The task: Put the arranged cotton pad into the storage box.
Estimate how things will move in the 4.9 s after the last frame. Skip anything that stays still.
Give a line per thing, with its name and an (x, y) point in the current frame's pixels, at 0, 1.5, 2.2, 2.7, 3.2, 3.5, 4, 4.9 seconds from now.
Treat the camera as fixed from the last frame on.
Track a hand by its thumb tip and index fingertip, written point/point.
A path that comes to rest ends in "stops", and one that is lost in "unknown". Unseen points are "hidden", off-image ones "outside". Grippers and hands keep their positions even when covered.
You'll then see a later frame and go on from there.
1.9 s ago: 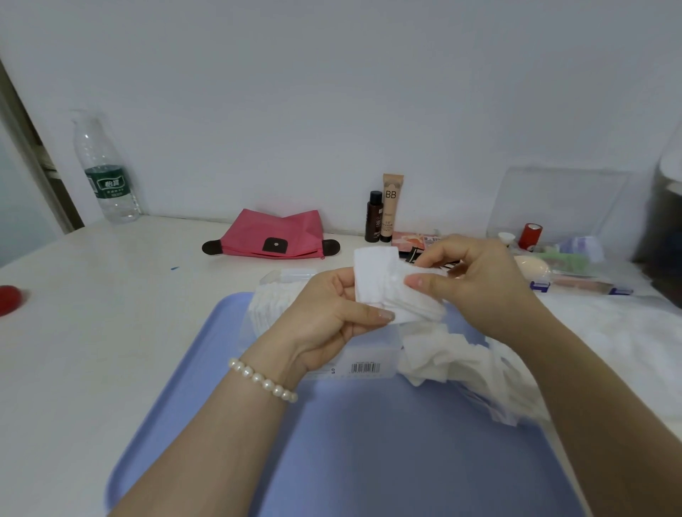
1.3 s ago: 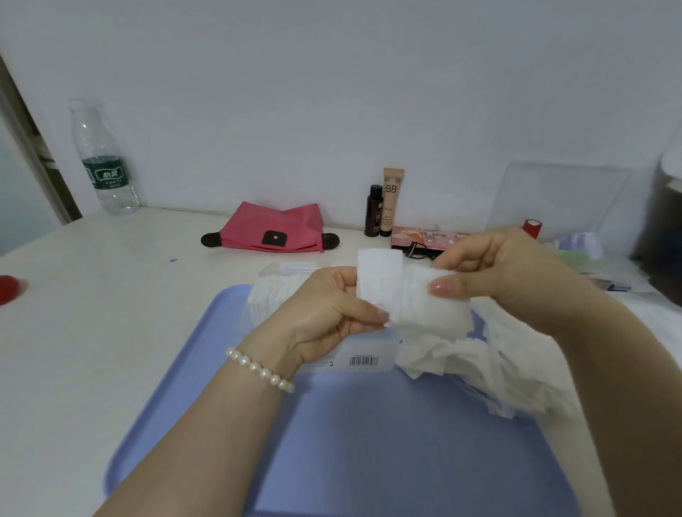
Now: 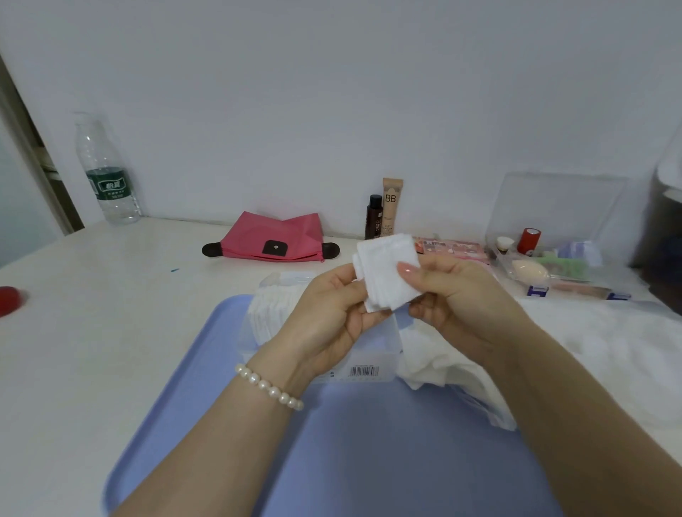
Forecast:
stack of white cotton pads: (386, 273) (375, 280) (378, 271) (377, 273) (394, 292) (399, 298) (401, 302) (369, 279)
left hand: (380, 280)/(395, 263) (367, 276)/(347, 260) (369, 265)/(380, 261) (376, 283)/(386, 266) (384, 302)/(401, 282) (393, 307)/(406, 288) (390, 294)/(409, 287) (364, 296)/(375, 267)
right hand: (397, 269)/(388, 270) (393, 274)/(381, 274) (382, 287)/(373, 276) (378, 268)/(382, 261) (394, 283)/(401, 268) (399, 282)/(417, 279) (407, 283)/(418, 280) (421, 350)/(414, 318)

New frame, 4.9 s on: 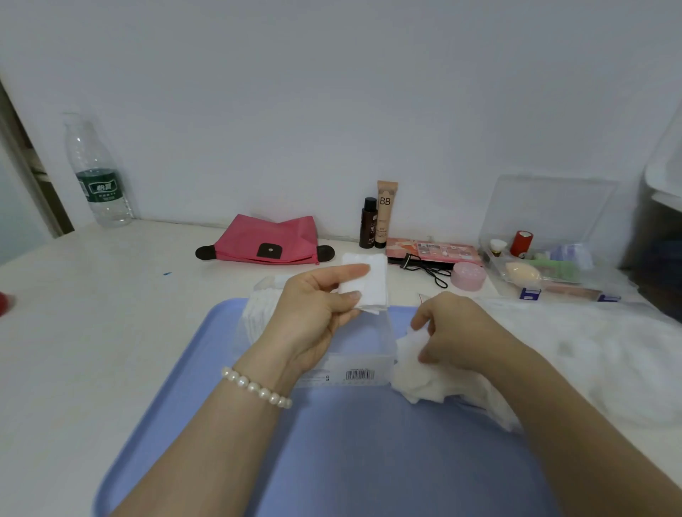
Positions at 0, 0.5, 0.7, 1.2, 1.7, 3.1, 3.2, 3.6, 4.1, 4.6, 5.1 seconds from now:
stack of white cotton pads: (364, 281) (377, 284) (379, 293) (394, 295) (376, 288) (407, 313) (407, 315) (395, 288) (369, 278) (368, 281) (376, 289)
white cotton pad: (416, 350) (427, 293) (400, 295) (397, 291) hidden hidden hidden hidden hidden hidden hidden
white cotton pad: hidden hidden hidden hidden (418, 359) (413, 310) (414, 310) (396, 284) hidden hidden hidden
white cotton pad: hidden hidden hidden hidden hidden hidden hidden hidden (421, 351) (449, 293) (409, 293)
left hand: (360, 299)/(370, 270) (371, 307)/(381, 272) (391, 319)/(401, 275) (387, 295)/(391, 278) (364, 295)/(385, 289) (401, 335)/(403, 282) (398, 335)/(400, 297) (379, 315)/(402, 286) (359, 296)/(383, 280) (359, 297)/(378, 278) (386, 307)/(394, 269)
right hand: (416, 353)/(409, 320) (440, 287)/(435, 277) (407, 282)/(405, 273) (405, 275)/(409, 270) (428, 391)/(425, 348) (402, 293)/(399, 261) (401, 294)/(402, 265) (432, 254)/(434, 254) (421, 370)/(427, 347) (458, 281)/(441, 259) (410, 285)/(407, 246)

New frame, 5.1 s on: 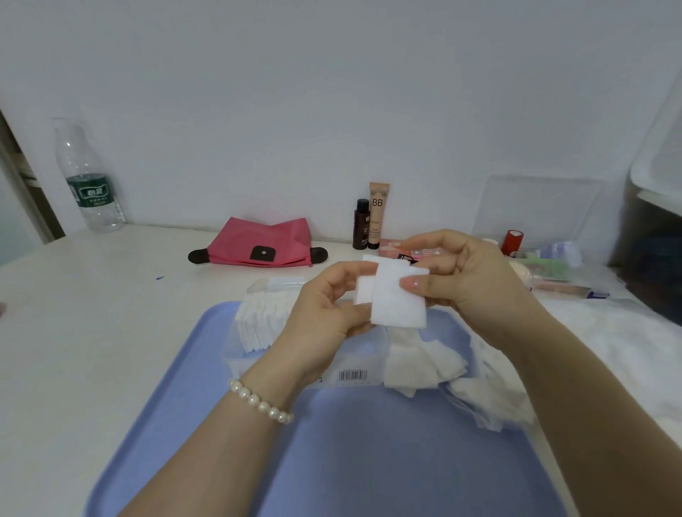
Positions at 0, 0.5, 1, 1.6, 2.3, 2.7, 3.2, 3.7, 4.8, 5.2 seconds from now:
stack of white cotton pads: (368, 290) (391, 295) (394, 298) (370, 287) (381, 285) (393, 303) (384, 295) (367, 287) (372, 279) (361, 281)
white cotton pad: hidden hidden hidden (418, 354) (391, 312) (397, 300) (385, 291) hidden hidden hidden
left hand: (378, 308)/(385, 270) (385, 293)/(391, 273) (385, 292)/(389, 277) (362, 290)/(380, 281) (395, 324)/(395, 279) (384, 297)/(400, 283) (375, 299)/(366, 271) (362, 294)/(372, 268) (369, 273)/(372, 263) (350, 272)/(335, 269)
right hand: (401, 285)/(397, 247) (394, 282)/(397, 241) (388, 285)/(390, 244) (427, 345)/(432, 332) (393, 296)/(382, 263) (391, 283)/(395, 240) (404, 261)/(414, 237) (414, 375)/(405, 347) (380, 276)/(386, 286) (404, 284)/(408, 277)

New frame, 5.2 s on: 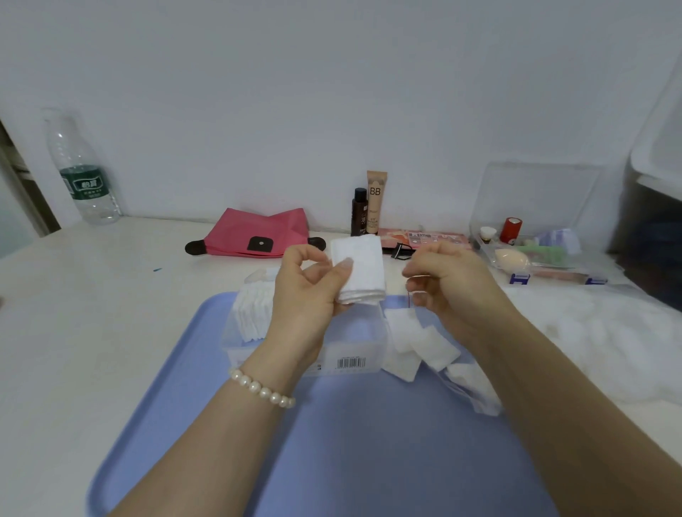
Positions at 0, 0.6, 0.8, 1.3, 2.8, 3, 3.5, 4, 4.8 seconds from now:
few loose white cotton pads: (420, 339) (397, 325) (399, 323) (405, 265) (392, 285) (392, 286) (422, 263) (384, 280) (391, 320)
left hand: (347, 260)/(332, 257) (340, 273)/(366, 264) (341, 273)/(366, 263) (344, 273)/(363, 258) (362, 262)/(360, 247) (357, 263)/(356, 250) (344, 263)/(363, 256) (363, 273)/(365, 242) (357, 265)/(345, 248)
right hand: (401, 271)/(405, 264) (400, 317)/(412, 314) (408, 315)/(409, 302) (407, 252)/(403, 242) (384, 253)/(389, 250) (383, 253)/(388, 255) (432, 230)/(430, 234) (391, 249)/(387, 247) (386, 250)/(390, 245)

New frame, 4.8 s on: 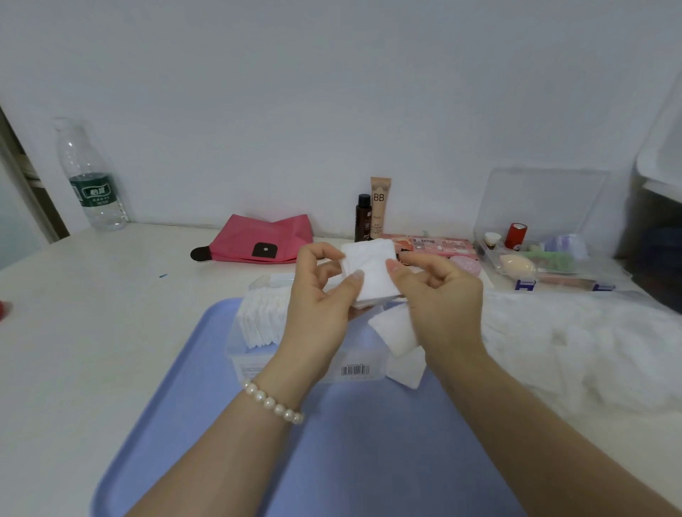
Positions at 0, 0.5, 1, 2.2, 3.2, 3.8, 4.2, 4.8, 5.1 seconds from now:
stack of white cotton pads: (372, 273) (385, 295) (367, 271) (382, 285) (362, 285) (380, 282) (375, 290) (330, 313) (319, 320)
few loose white cotton pads: (395, 328) (413, 315) (398, 271) hidden hidden hidden hidden hidden hidden
white cotton pad: (406, 368) (406, 368) (406, 368) (406, 368) (390, 283) (390, 278) (377, 290) hidden hidden
left hand: (361, 272)/(349, 255) (386, 294)/(400, 306) (375, 278)/(380, 281) (375, 285)/(374, 270) (386, 301)/(383, 262) (372, 292)/(378, 262) (374, 296)/(360, 224) (305, 307)/(309, 292) (297, 325)/(306, 274)
right hand: (390, 257)/(394, 252) (395, 245)/(395, 227) (400, 266)/(409, 240) (417, 240)/(414, 239) (392, 278)/(401, 247) (390, 263)/(407, 250) (375, 272)/(388, 223) (319, 290)/(339, 256) (323, 295)/(330, 265)

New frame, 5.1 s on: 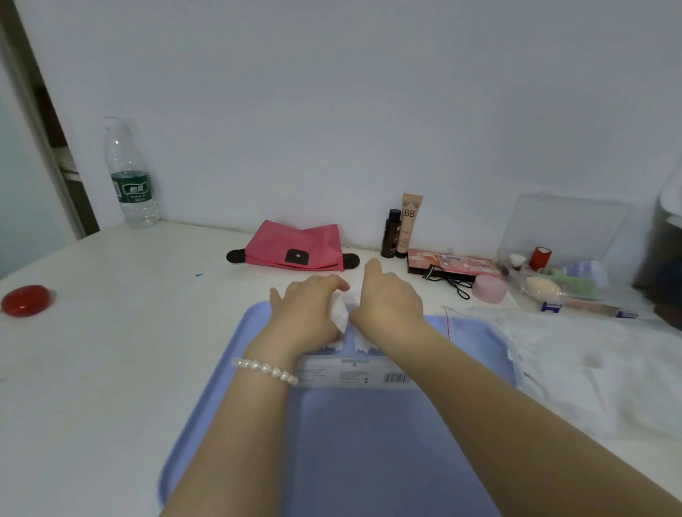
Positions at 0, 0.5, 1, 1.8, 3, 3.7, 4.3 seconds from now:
stack of white cotton pads: (362, 328) (354, 321) (365, 323) (393, 335) (393, 335) (393, 335) hidden
clear zip bag of cotton pads: (586, 368) (586, 368) (586, 368) outside outside outside outside
crumpled bunch of white cotton pads: hidden hidden hidden (549, 403) (550, 364) (545, 356) (497, 361)
left hand: (338, 331)/(347, 283) (350, 334)/(342, 290) (358, 345)/(344, 295) (483, 356)/(488, 362) (533, 419)/(547, 403) (516, 346)/(506, 346) (443, 330)/(445, 326)
right hand: (364, 304)/(371, 276) (348, 284)/(365, 283) (401, 288)/(391, 290) (552, 354)/(563, 370) (583, 351)/(580, 354) (579, 366)/(582, 342) (562, 359)/(544, 324)

